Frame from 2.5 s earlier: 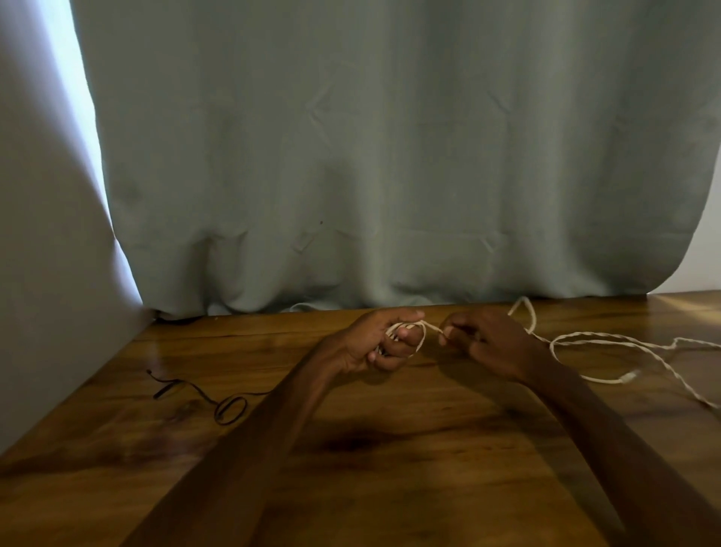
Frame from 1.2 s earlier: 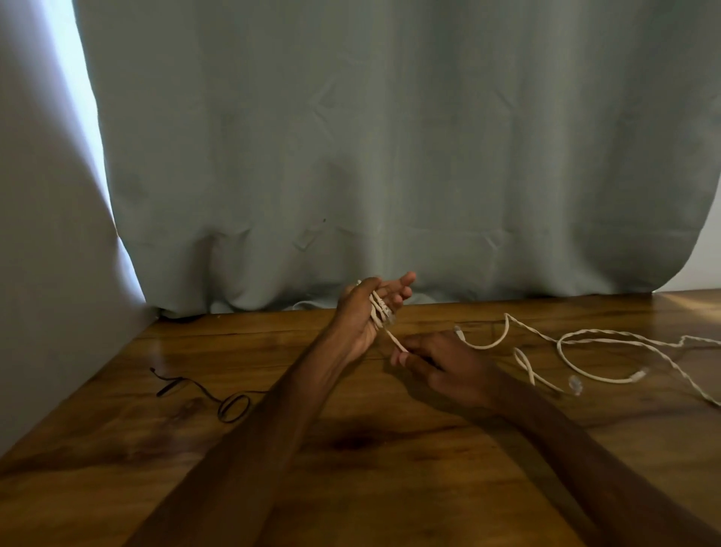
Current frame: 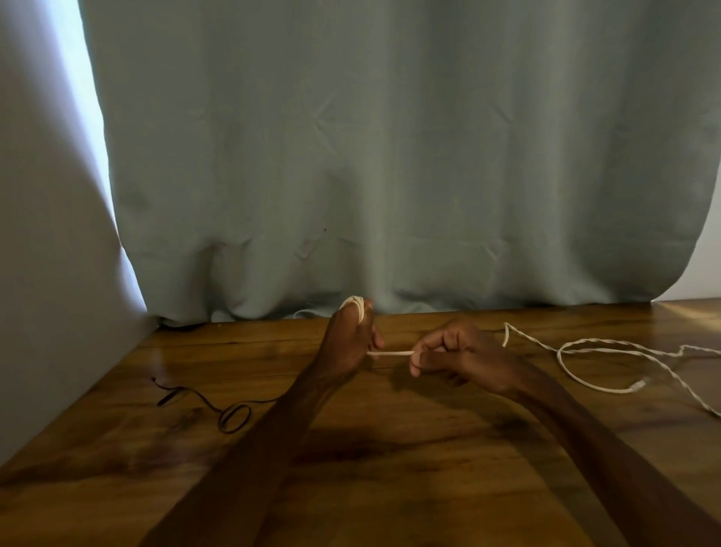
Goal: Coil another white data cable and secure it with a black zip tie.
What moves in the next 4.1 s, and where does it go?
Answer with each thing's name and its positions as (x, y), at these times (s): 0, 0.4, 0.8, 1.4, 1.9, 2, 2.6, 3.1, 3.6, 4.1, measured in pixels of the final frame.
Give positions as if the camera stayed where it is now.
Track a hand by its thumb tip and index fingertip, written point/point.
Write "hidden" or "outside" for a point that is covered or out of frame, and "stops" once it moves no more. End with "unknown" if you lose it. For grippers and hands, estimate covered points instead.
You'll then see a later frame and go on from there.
white data cable: (358, 309) (428, 321) (462, 312) (373, 299) (323, 315) (329, 300) (433, 342) (415, 320) (402, 314) (386, 328)
left hand: (369, 299)/(378, 338) (426, 301)/(444, 343) (478, 311)/(479, 343) (380, 268)/(384, 264) (331, 293)/(340, 296) (347, 295)/(358, 301) (443, 302)/(482, 367) (417, 285)/(406, 314) (395, 280)/(390, 312) (387, 285)/(389, 307)
right hand: (413, 358)/(412, 374) (470, 278)/(459, 289) (488, 283)/(479, 302) (397, 346)/(397, 374) (392, 339)/(399, 354) (409, 323)/(411, 334) (482, 280)/(477, 282) (431, 327)/(430, 363) (420, 322)/(396, 347) (403, 354)/(410, 371)

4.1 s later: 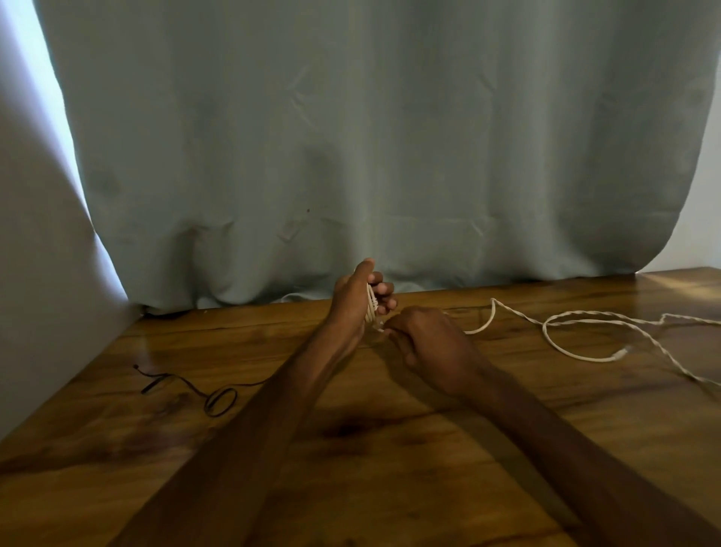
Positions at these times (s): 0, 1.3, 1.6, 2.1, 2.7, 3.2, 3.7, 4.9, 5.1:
white data cable: (372, 306) (391, 317) (400, 327) (373, 325) (212, 303) (221, 310) (343, 306) (363, 312) (367, 311)
looped black zip tie: (222, 399) (222, 399) (222, 399) (222, 399) (222, 399) (276, 382) (389, 341) (388, 329) (377, 332)
left hand: (372, 263)/(373, 285) (405, 260)/(419, 331) (389, 267)/(399, 313) (358, 270)/(370, 311) (183, 281)/(200, 302) (191, 289)/(208, 307) (320, 287)/(334, 301) (341, 291)/(355, 307) (345, 290)/(362, 310)
right hand: (389, 331)/(396, 348) (396, 312)/(386, 295) (402, 305)/(393, 307) (369, 297)/(370, 306) (220, 342)/(222, 348) (292, 367)/(286, 372) (385, 336)/(372, 322) (387, 325)/(379, 321) (381, 325)/(374, 327)

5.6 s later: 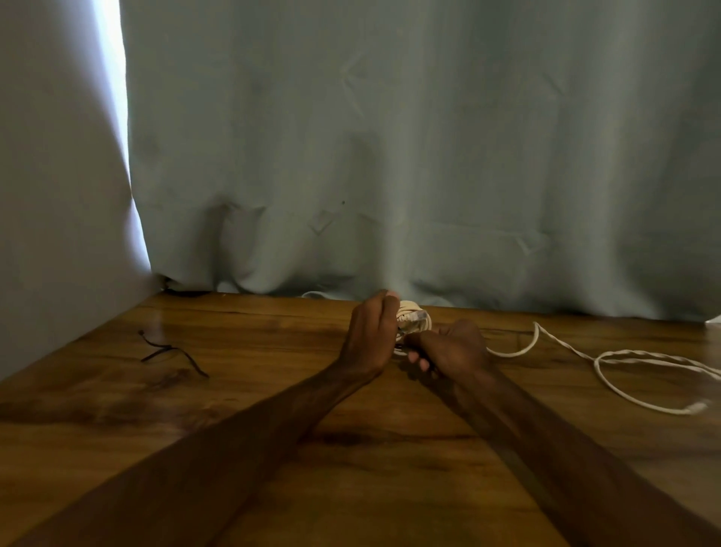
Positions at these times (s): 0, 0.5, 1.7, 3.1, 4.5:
white data cable: (411, 324) (406, 316) (408, 323) (377, 332) (466, 355)
looped black zip tie: (406, 344) (404, 369) (400, 376) (375, 300) (464, 318)
left hand: (392, 292)/(402, 314) (386, 291)/(392, 314) (397, 295)/(398, 320) (368, 291)/(371, 318) (466, 303)/(472, 339)
right hand: (407, 337)/(408, 352) (398, 327)/(390, 333) (399, 334)/(396, 329) (379, 305)/(375, 306) (466, 304)/(458, 299)

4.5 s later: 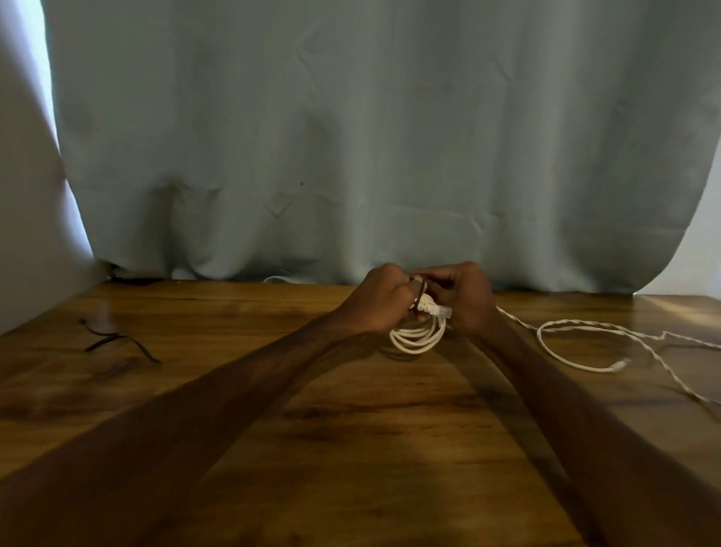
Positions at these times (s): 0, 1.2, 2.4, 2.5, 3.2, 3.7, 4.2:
white data cable: (420, 328) (395, 314) (382, 310) (374, 304) (356, 314) (355, 317) (346, 324)
looped black zip tie: (419, 294) (390, 281) (380, 275) (368, 270) (355, 271) (356, 280) (354, 290)
left hand: (421, 280)/(424, 313) (388, 273)/(388, 297) (374, 260)/(367, 289) (363, 258)/(356, 286) (350, 267)/(347, 289) (350, 270)/(341, 295) (344, 269)/(339, 289)
right hand: (422, 282)/(414, 277) (409, 286)/(394, 289) (390, 277)/(384, 271) (389, 271)/(389, 254) (364, 298)/(356, 294) (359, 300)/(359, 297) (358, 300)/(357, 299)

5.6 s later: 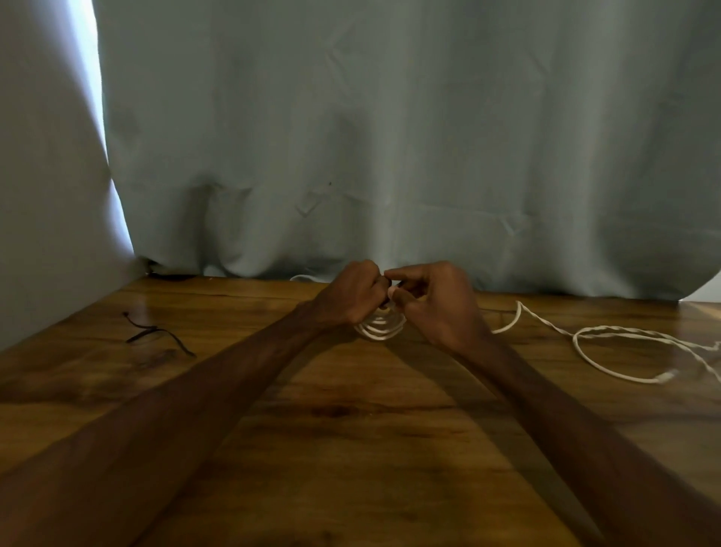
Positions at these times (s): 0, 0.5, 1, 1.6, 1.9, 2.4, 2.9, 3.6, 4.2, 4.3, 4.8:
white data cable: (382, 320) (373, 313) (394, 324) (450, 333) (457, 327) (462, 333) (458, 342) (454, 335) (398, 301) (387, 298) (402, 286)
looped black zip tie: (389, 291) (376, 295) (402, 285) (447, 293) (453, 282) (461, 299) (453, 302) (446, 313) (382, 278) (376, 278) (391, 284)
left hand: (385, 275)/(372, 301) (371, 263)/(362, 288) (383, 301)/(376, 311) (442, 287)/(433, 308) (453, 286)/(441, 303) (451, 295)/(446, 305) (448, 286)/(446, 295) (450, 287)/(445, 310) (370, 267)/(375, 285) (362, 265)/(366, 280) (377, 258)/(378, 275)
right hand: (395, 290)/(385, 274) (385, 299)/(382, 284) (409, 274)/(404, 255) (450, 270)/(452, 251) (448, 283)/(452, 264) (453, 303)/(446, 297) (444, 314)/(441, 312) (453, 315)/(446, 326) (425, 253)/(418, 261) (402, 292)/(391, 291) (398, 293)/(392, 311)

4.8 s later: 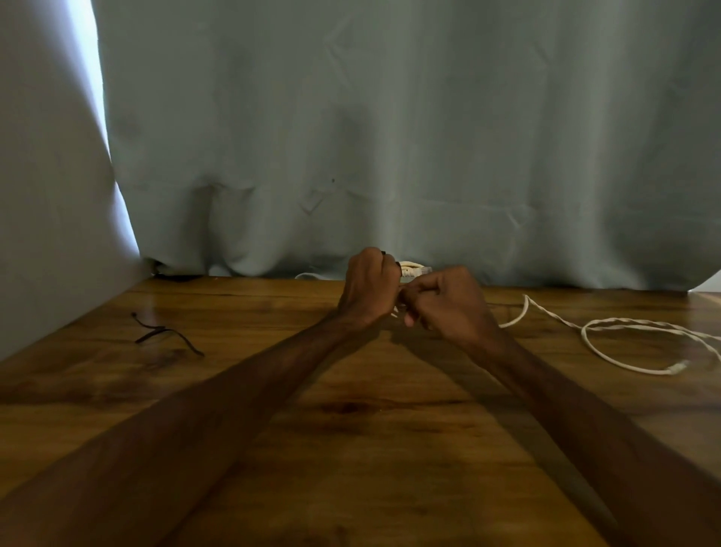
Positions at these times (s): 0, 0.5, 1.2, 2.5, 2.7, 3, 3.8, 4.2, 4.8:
white data cable: (408, 282) (395, 293) (424, 312) (422, 325) (422, 321) (421, 322) (425, 322) stops
looped black zip tie: (397, 280) (392, 275) (417, 278) (422, 295) (419, 291) (419, 292) (421, 292) (423, 295) (428, 297)
left hand: (382, 254)/(384, 271) (370, 257)/(374, 275) (405, 263)/(407, 290) (416, 278)/(406, 306) (410, 278)/(403, 305) (407, 279)/(408, 304) (410, 281)/(413, 301) (414, 283)/(414, 304) (421, 281)/(414, 309)
right hand: (405, 289)/(398, 307) (405, 266)/(404, 270) (425, 259)/(432, 257) (427, 276)/(437, 272) (430, 271)/(436, 272) (426, 279)/(427, 270) (432, 279)/(431, 273) (433, 282)/(433, 274) (434, 284)/(437, 275)

